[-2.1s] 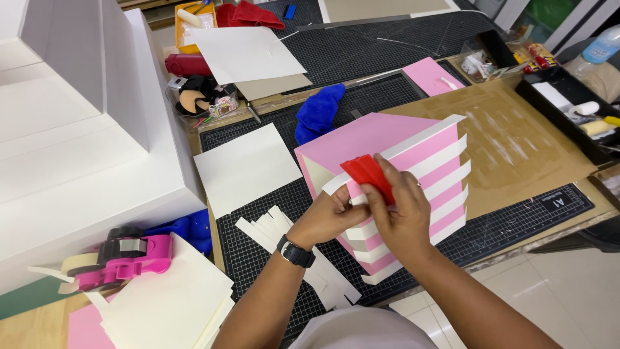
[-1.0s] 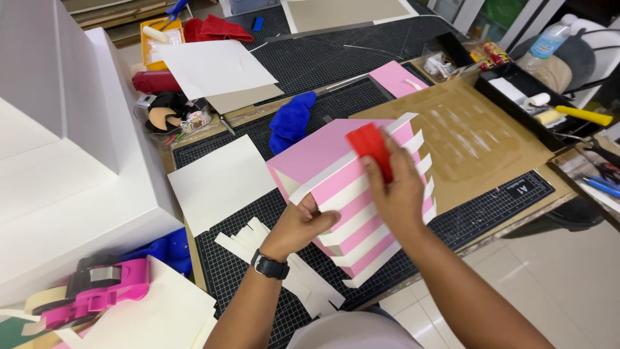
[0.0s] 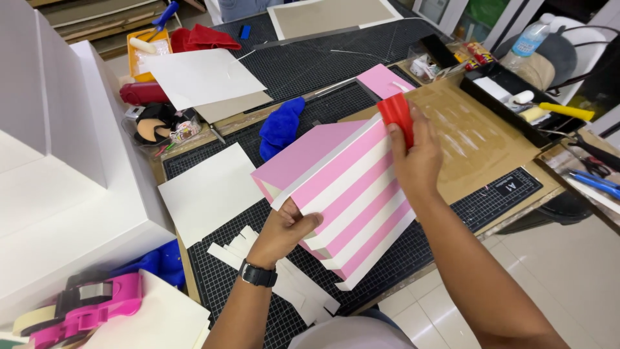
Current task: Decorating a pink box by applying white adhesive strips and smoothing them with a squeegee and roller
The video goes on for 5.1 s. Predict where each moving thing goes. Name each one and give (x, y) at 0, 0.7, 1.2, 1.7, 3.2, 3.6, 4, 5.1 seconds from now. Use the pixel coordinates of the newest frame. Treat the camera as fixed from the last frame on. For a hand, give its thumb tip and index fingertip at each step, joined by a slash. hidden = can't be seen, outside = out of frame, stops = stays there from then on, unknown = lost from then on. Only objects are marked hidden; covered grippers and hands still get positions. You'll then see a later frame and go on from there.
pink box with white stripes: (337, 194) (337, 198) (341, 196) (343, 193) (337, 184) (341, 182) (339, 181) (344, 176)
red squeegee: (396, 117) (345, 155) (307, 195) (326, 175) (350, 218) (272, 176) (338, 211) (338, 208)
left hand: (321, 231)/(331, 207) (328, 223)/(334, 194) (327, 219)/(334, 194) (323, 226)/(330, 208) (266, 192)/(266, 194) (228, 174)/(275, 184) (274, 183)/(273, 185) (261, 173)/(269, 170)
right hand: (391, 126)/(411, 107) (340, 166)/(355, 141) (312, 205)/(315, 175) (327, 187)/(335, 157) (362, 215)/(343, 205) (284, 174)/(268, 164) (351, 205)/(334, 201) (348, 200)/(332, 197)

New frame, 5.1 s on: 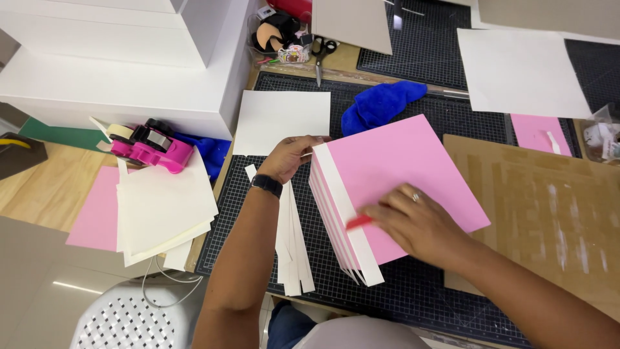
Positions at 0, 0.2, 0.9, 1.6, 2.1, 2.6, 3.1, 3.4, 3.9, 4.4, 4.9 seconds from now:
red squeegee: (359, 222) (343, 180) (507, 237) (480, 258) stops
metal ruler: hidden hidden hidden (414, 127) (414, 127) (414, 127) (408, 119) (543, 138) (376, 209) (363, 214) (363, 215)
left hand: (321, 139)/(330, 141) (323, 139)/(331, 140) (359, 197)/(355, 156) (375, 256)/(413, 228) (368, 250)/(408, 227) (375, 245)/(403, 225) (376, 246)/(403, 228) (370, 242)/(383, 215) (322, 120)/(319, 104) (341, 124)/(339, 105) (337, 126)/(337, 107)
right hand: (374, 222)/(361, 208) (355, 181)/(345, 167) (504, 240)/(519, 221) (435, 203)/(438, 195) (440, 203)/(445, 200) (444, 191)/(446, 185) (464, 182)/(465, 171) (520, 186)/(534, 175) (380, 257)/(385, 220) (366, 259)/(370, 222) (366, 258)/(369, 221)

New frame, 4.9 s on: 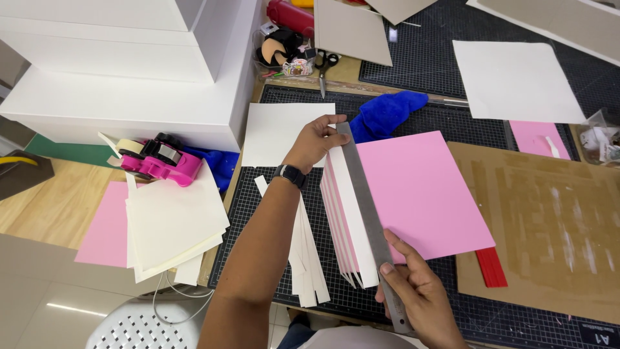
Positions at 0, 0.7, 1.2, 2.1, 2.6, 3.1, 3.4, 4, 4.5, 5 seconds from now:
left hand: (348, 138)/(347, 119) (348, 138)/(348, 121) (349, 138)/(349, 120) (349, 137)/(349, 121) (349, 137)/(349, 121) (348, 137)/(348, 121) (348, 135)/(349, 120) (348, 135)/(349, 121) (348, 132)/(349, 121) (354, 209)/(356, 184)
right hand: (386, 266)/(386, 230) (387, 270)/(387, 231) (389, 269)/(389, 231) (389, 270)/(389, 230) (389, 269)/(389, 231) (389, 269)/(389, 231) (390, 269)/(388, 231) (391, 269)/(390, 231) (391, 268)/(390, 230) (410, 254)/(410, 228)

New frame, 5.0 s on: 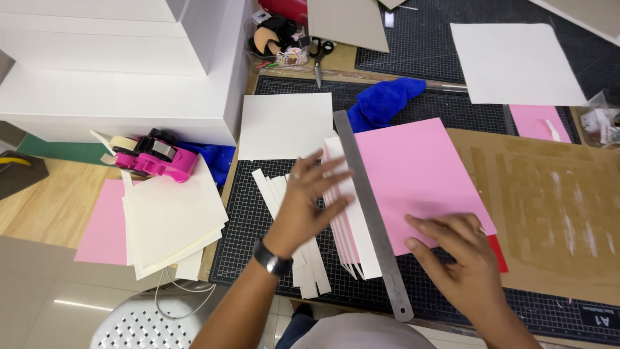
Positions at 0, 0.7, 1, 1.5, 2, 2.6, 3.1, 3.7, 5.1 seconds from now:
white paper strip: hidden hidden hidden hidden hidden (277, 205) (281, 262) outside (513, 206)
left hand: (352, 200)/(354, 174) (369, 227)/(363, 194) (368, 226)/(362, 194) (368, 226)/(362, 194) (318, 193)/(316, 170) (267, 187)/(253, 162) (262, 238)/(268, 235) outside (525, 247)/(525, 237)
right hand: (410, 244)/(410, 218) (383, 227)/(376, 217) (382, 227)/(375, 217) (383, 228)/(375, 218) (396, 226)/(389, 215) (490, 235)/(485, 217) outside outside (534, 244)/(531, 241)

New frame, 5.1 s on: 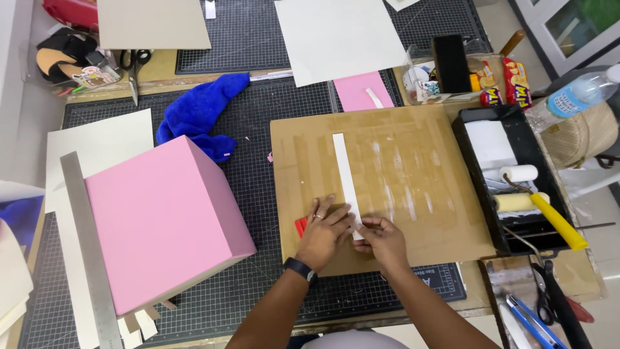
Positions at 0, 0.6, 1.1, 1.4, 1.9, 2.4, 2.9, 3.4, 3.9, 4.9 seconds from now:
yellow-handled glue roller: (541, 202) (531, 197) (536, 185) (521, 170) (521, 163) (524, 172) (526, 170) (542, 173) (541, 175) (566, 183)
right hand: (358, 225)/(364, 220) (530, 212)/(552, 193) (543, 198)/(546, 183) (523, 182)/(528, 171) (525, 173)/(528, 162) (533, 178)/(532, 171) (531, 176)/(533, 172) (549, 181)/(550, 178) (547, 179)/(551, 180) (583, 189)/(583, 186)

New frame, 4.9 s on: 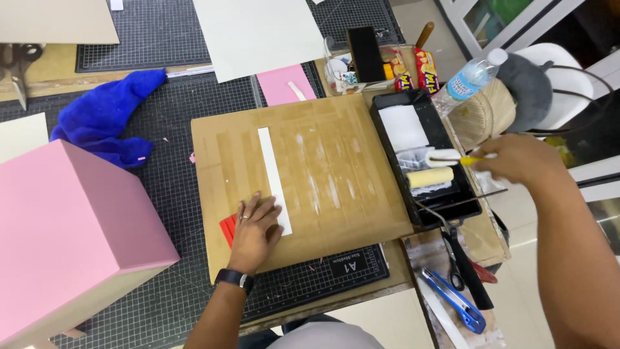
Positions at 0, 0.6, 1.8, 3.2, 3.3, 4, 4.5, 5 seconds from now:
yellow-handled glue roller: (463, 160) (456, 178) (292, 214) (283, 226) (280, 212) (267, 150) (268, 154) (280, 187)
left hand: (281, 227)/(282, 210) (281, 227)/(282, 209) (285, 246)/(288, 232) (285, 254)/(286, 235) (285, 253)/(287, 236) (284, 253)/(287, 236) (248, 137)/(254, 126) (266, 130)/(264, 129)
right hand: (473, 164)/(477, 162) (466, 183)/(465, 179) (300, 230)/(298, 215) (289, 240)/(292, 230) (284, 225)/(288, 217) (270, 161)/(273, 152) (270, 169)/(275, 159) (286, 205)/(288, 194)

